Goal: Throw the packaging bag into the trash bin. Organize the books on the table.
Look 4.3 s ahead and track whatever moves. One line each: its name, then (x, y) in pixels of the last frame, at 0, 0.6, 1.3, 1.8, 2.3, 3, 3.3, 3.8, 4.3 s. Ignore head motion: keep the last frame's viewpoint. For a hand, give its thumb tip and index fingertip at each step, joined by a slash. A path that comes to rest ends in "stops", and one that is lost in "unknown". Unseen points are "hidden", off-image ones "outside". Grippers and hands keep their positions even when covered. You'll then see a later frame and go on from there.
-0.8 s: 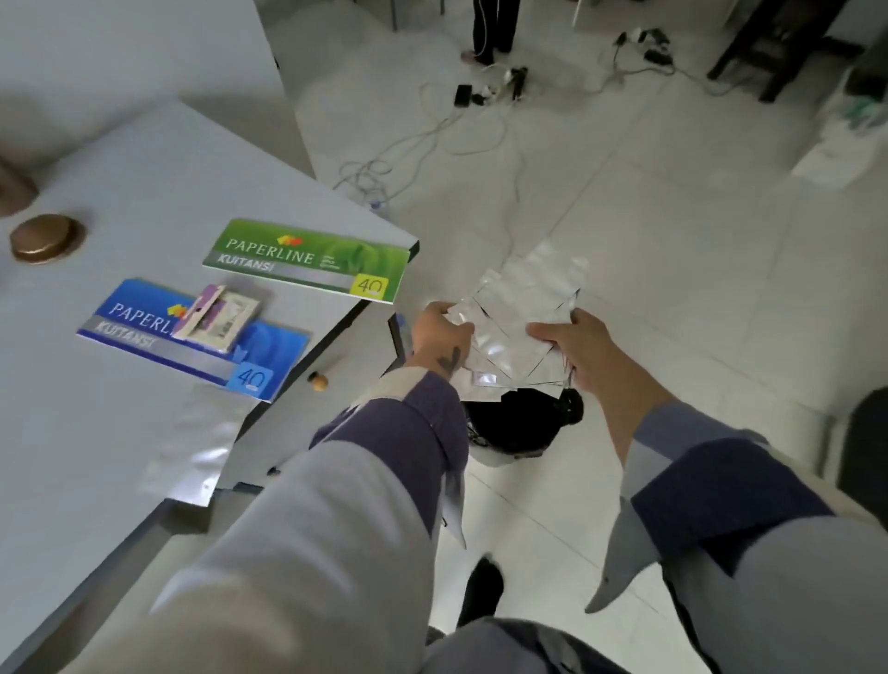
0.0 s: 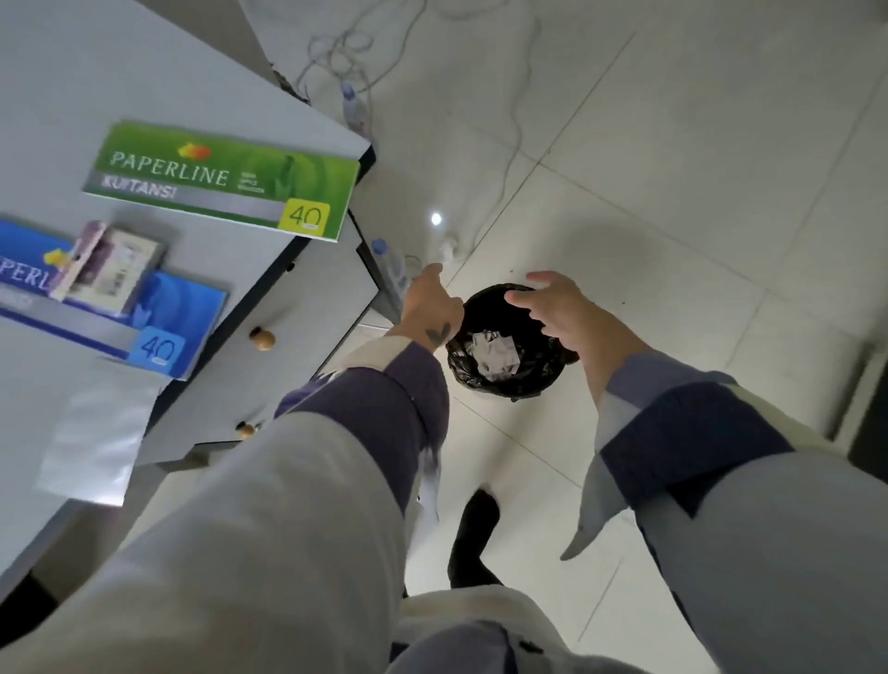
small flat clear plastic bag: (100, 431) (157, 397) (151, 395) (458, 319) (465, 315) hidden hidden hidden hidden
green Paperline receipt book: (222, 181) (222, 181) (222, 181) (222, 181) (222, 177) (222, 179) (220, 180) (224, 170) (208, 204)
blue Paperline receipt book: (86, 303) (86, 303) (86, 303) (86, 303) (86, 303) (86, 303) (86, 303) (95, 298) (109, 300)
left hand: (451, 300)/(440, 265) (77, 353)/(69, 313) (43, 378)/(42, 347) (290, 224)/(271, 177) (302, 203)/(289, 166) (302, 201)/(286, 164) (291, 194)/(286, 159) (81, 231)/(30, 254) (71, 265)/(49, 302)
right hand: (503, 293)/(525, 276) (179, 368)/(208, 363) (141, 422)/(135, 410) (481, 322)/(472, 323) (543, 310)/(553, 302) (419, 209)/(423, 204) (356, 155)/(353, 147) (202, 206)/(212, 145) (182, 230)/(213, 143)

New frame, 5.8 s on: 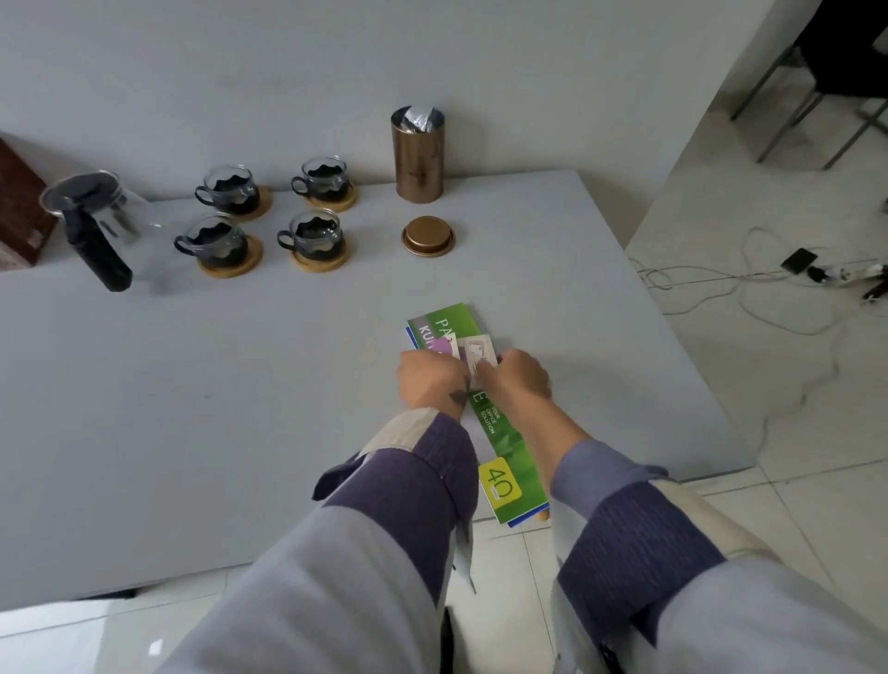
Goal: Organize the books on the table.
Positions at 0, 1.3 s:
green Paperline receipt book: (479, 410) (517, 234)
blue Paperline receipt book: (468, 417) (519, 234)
small purple and white packet: (465, 359) (509, 189)
left hand: (445, 362)/(434, 366) (496, 187)/(503, 192)
right hand: (481, 361)/(492, 372) (514, 190)/(521, 190)

